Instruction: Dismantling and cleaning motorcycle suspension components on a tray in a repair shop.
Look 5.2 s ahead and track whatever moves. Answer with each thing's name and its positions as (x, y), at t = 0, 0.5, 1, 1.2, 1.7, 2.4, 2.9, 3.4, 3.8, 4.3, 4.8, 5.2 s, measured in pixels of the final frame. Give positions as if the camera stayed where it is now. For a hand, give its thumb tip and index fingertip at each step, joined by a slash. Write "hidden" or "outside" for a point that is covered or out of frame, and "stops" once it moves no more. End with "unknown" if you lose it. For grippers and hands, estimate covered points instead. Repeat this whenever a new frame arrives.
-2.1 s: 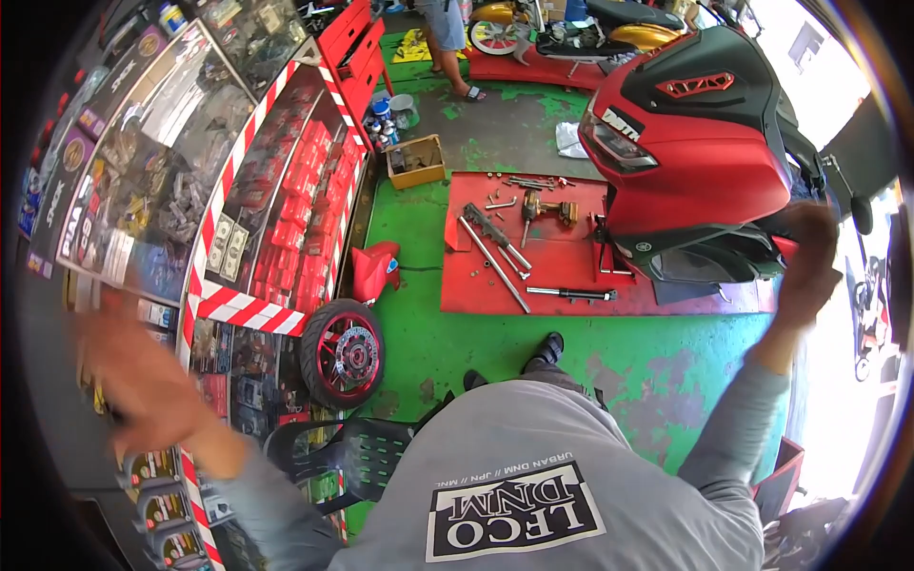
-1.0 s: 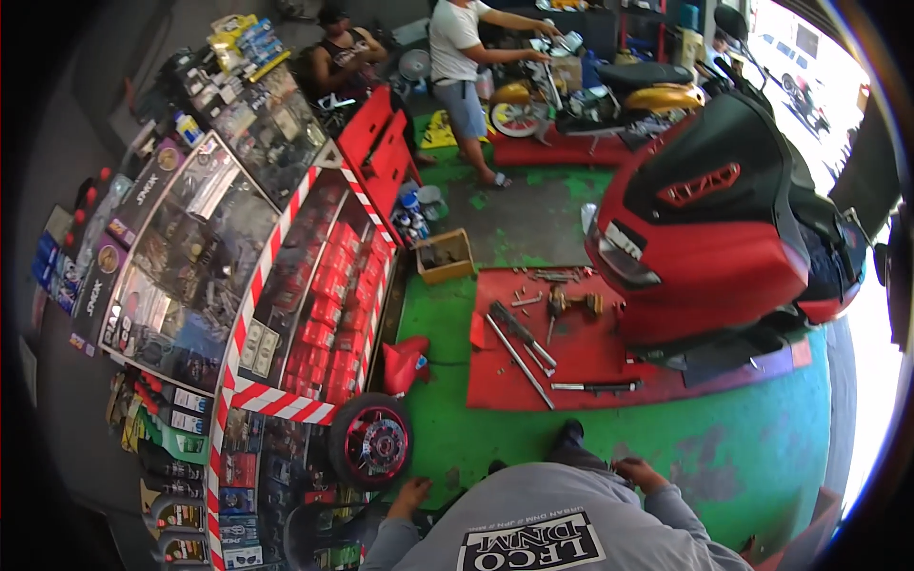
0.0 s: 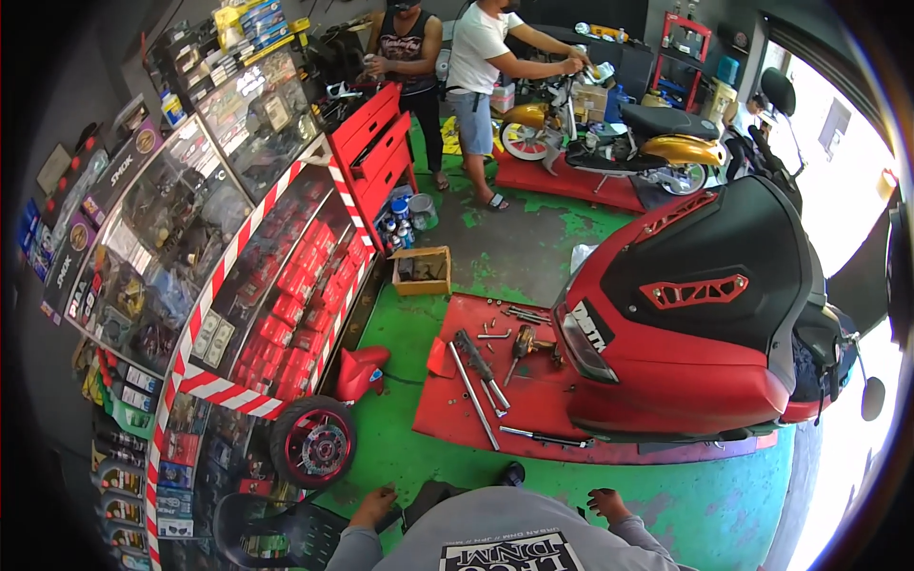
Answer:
left hand: (397, 497)/(392, 492) (373, 477)/(358, 460) (317, 413)/(313, 404) (324, 396)/(322, 389) (339, 403)/(339, 395) (334, 408)/(339, 404) (321, 404)/(327, 400) (322, 403)/(326, 397) (325, 404)/(329, 398) (328, 403)/(333, 400) (327, 402)/(331, 398) (329, 415)/(330, 410)
right hand: (590, 491)/(588, 495) (576, 492)/(575, 495) (493, 502)/(495, 506) (485, 515)/(487, 517) (474, 511)/(477, 511) (473, 506)/(475, 509) (464, 512)/(469, 513) (461, 518)/(466, 518) (470, 511)/(472, 510) (471, 505)/(475, 505) (469, 509)/(474, 506) (478, 499)/(484, 495)

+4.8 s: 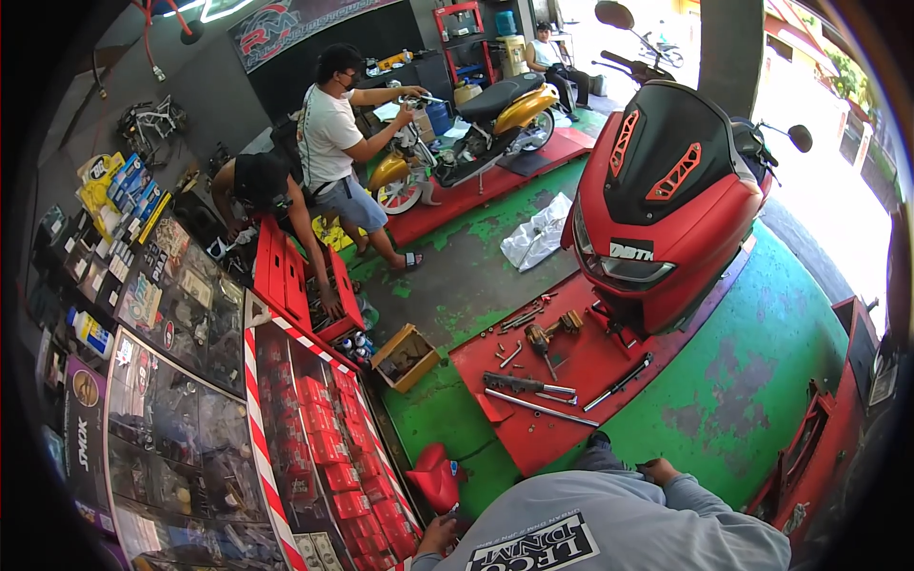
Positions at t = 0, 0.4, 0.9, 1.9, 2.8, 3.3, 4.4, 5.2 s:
left hand: (455, 519)/(451, 514) (467, 527)/(459, 525) (492, 518)/(482, 519) (503, 513)/(487, 514) (498, 519)/(484, 519) (485, 531)/(474, 531) (467, 521)/(459, 522) (465, 488)/(456, 488)
right hand: (638, 471)/(638, 467) (636, 458)/(635, 453) (649, 436)/(648, 436) (645, 418)/(643, 418) (640, 409)/(639, 411) (628, 436)/(628, 437) (615, 426)/(615, 431) (640, 418)/(639, 421)

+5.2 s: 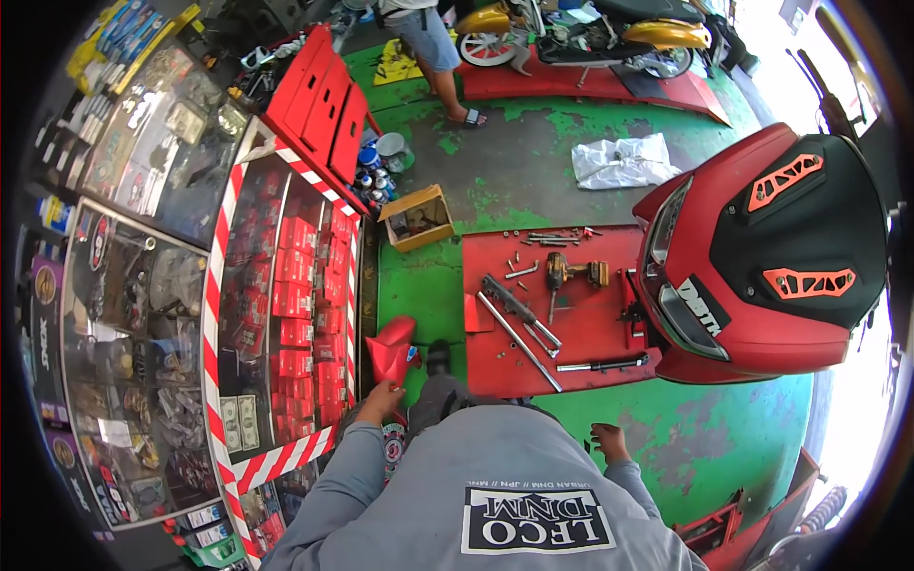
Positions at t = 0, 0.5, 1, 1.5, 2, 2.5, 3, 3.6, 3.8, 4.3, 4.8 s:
left hand: (404, 392)/(398, 385) (392, 345)/(387, 338) (390, 268)/(388, 265) (399, 310)/(397, 308) (396, 289)/(394, 284) (387, 284)/(384, 276) (385, 290)/(383, 288) (383, 274)/(383, 274) (388, 274)/(388, 274) (477, 335)/(479, 332) (522, 382)/(523, 380)
right hand: (594, 426)/(592, 426) (563, 431)/(563, 432) (532, 409)/(534, 413) (549, 416)/(548, 422) (550, 415)/(549, 422) (527, 414)/(534, 415) (521, 400)/(526, 409) (507, 427)/(514, 434) (509, 430)/(518, 437) (533, 411)/(549, 405) (506, 309)/(514, 291)

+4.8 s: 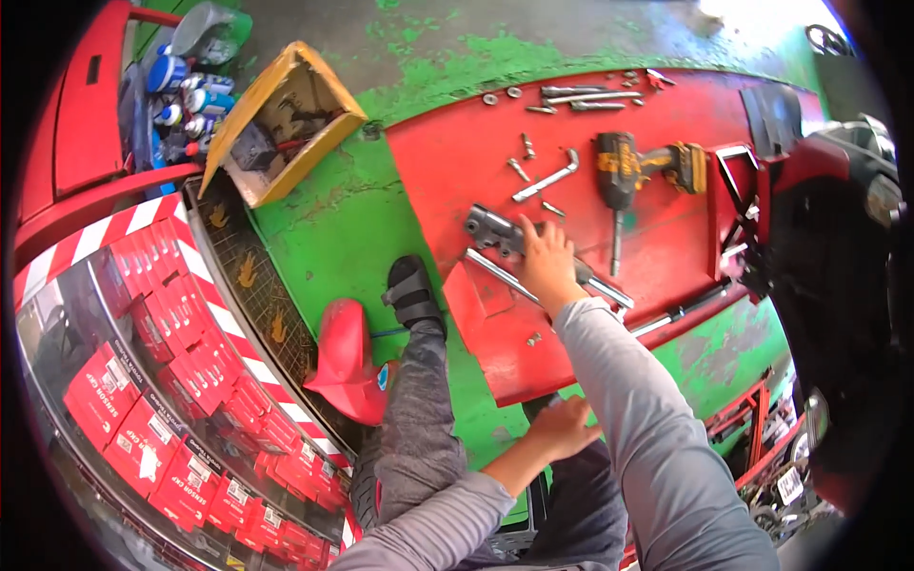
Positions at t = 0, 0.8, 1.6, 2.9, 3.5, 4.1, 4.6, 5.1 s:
dark grey fork outer tube: (520, 243) (596, 300) (620, 327) (629, 336) (629, 342) (663, 349) (673, 373) (648, 352)
short steel hex socket bit: (597, 106) (597, 106) (597, 106) (597, 106) (597, 106) (597, 106) (602, 102) (637, 124)
left hand: (602, 428)/(592, 404) (606, 432)/(593, 405) (580, 400)/(561, 395) (543, 376)/(538, 371) (526, 359)/(524, 347) (505, 165)/(501, 158) (583, 82)/(581, 84) (628, 130)/(643, 121)
right hand: (524, 258)/(532, 219) (578, 293)/(591, 266) (600, 308)/(615, 287) (606, 320)/(626, 299) (604, 323)/(626, 302) (633, 323)/(661, 316) (652, 354)/(674, 350) (611, 327)/(639, 315)

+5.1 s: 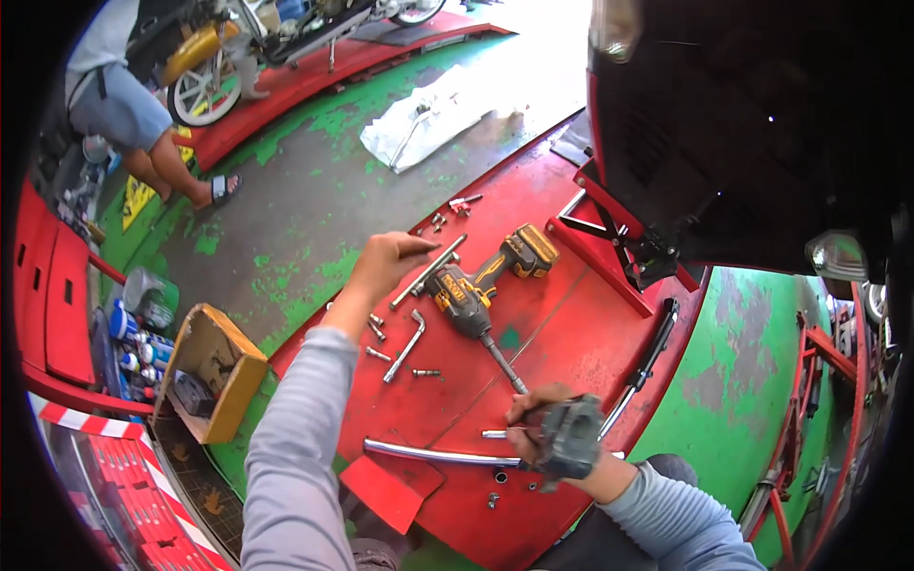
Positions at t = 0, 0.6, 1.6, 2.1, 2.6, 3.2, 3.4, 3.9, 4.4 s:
dark grey fork outer tube: (561, 433) (534, 431) (531, 431) (529, 439) (524, 442) (522, 441) (519, 445) (506, 422) (527, 439)
short steel hex socket bit: (424, 248) hidden hidden hidden hidden hidden hidden (690, 473) (717, 490)
left hand: (426, 259)/(432, 242) (556, 472)/(598, 446) (576, 464)/(614, 419) (574, 499)/(605, 466) (595, 495)/(625, 445) (603, 475)/(636, 435) (611, 486)/(644, 451) (577, 454)/(568, 424) (581, 451)/(569, 429)
right hand: (511, 437)/(527, 404) (511, 456)/(515, 404) (516, 451)/(520, 405) (516, 462)/(514, 408) (517, 459)/(515, 409) (516, 457)/(511, 411) (515, 454)/(509, 407) (513, 450)/(505, 407) (478, 440)/(471, 390)

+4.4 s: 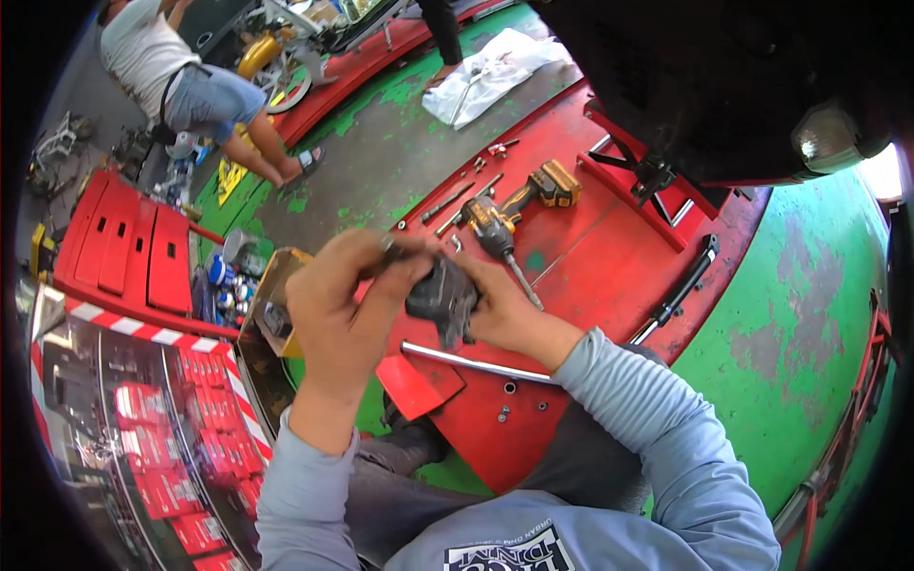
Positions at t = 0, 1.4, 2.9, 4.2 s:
dark grey fork outer tube: (444, 295) (354, 280) (333, 266) (164, 285)
short steel hex socket bit: (397, 253) (280, 223) (322, 209) (148, 281)
left hand: (410, 263)/(414, 253) (303, 234)/(331, 232) (289, 232)/(291, 219) (169, 272)/(155, 271)
right hand: (442, 316)/(433, 270) (489, 262)/(499, 200) (485, 272)/(495, 210) (518, 417)/(559, 352)

